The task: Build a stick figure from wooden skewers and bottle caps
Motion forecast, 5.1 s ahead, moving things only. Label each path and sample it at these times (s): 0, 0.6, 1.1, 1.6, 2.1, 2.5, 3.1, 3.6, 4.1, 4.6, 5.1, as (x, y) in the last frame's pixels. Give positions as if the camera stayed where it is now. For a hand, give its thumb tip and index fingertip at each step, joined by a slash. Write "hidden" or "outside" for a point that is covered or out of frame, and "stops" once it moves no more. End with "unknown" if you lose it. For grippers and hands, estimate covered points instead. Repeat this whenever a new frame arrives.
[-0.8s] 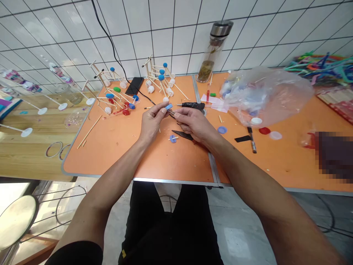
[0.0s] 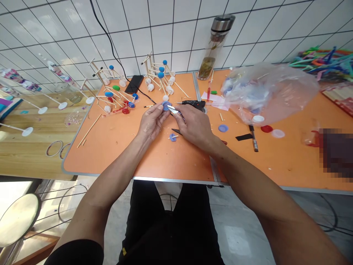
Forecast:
blue bottle cap: (167, 107) (168, 107) (169, 106) (169, 107) (169, 105) (170, 105) (170, 106) (171, 106) (169, 107) (155, 102) (156, 102)
small scissors with purple handles: (175, 112) (176, 113) (176, 113) (176, 114) (177, 114) (179, 114) (178, 116) (178, 116) (173, 114) (174, 124) (173, 125)
left hand: (163, 105)/(165, 103) (166, 104)/(166, 103) (171, 105)/(169, 102) (170, 107)/(171, 105) (170, 107)/(171, 103) (172, 107)/(171, 103) (171, 107)/(169, 103) (172, 108)/(171, 103) (169, 105)/(166, 104) (151, 98)/(150, 101) (151, 99)/(153, 101)
right hand: (176, 114)/(172, 111) (176, 114)/(173, 112) (174, 112)/(173, 115) (174, 116)/(172, 116) (172, 113)/(175, 117) (173, 112)/(175, 117) (173, 113)/(174, 118) (174, 112)/(173, 117) (178, 114)/(175, 118) (175, 123)/(177, 124) (175, 135)/(177, 139)

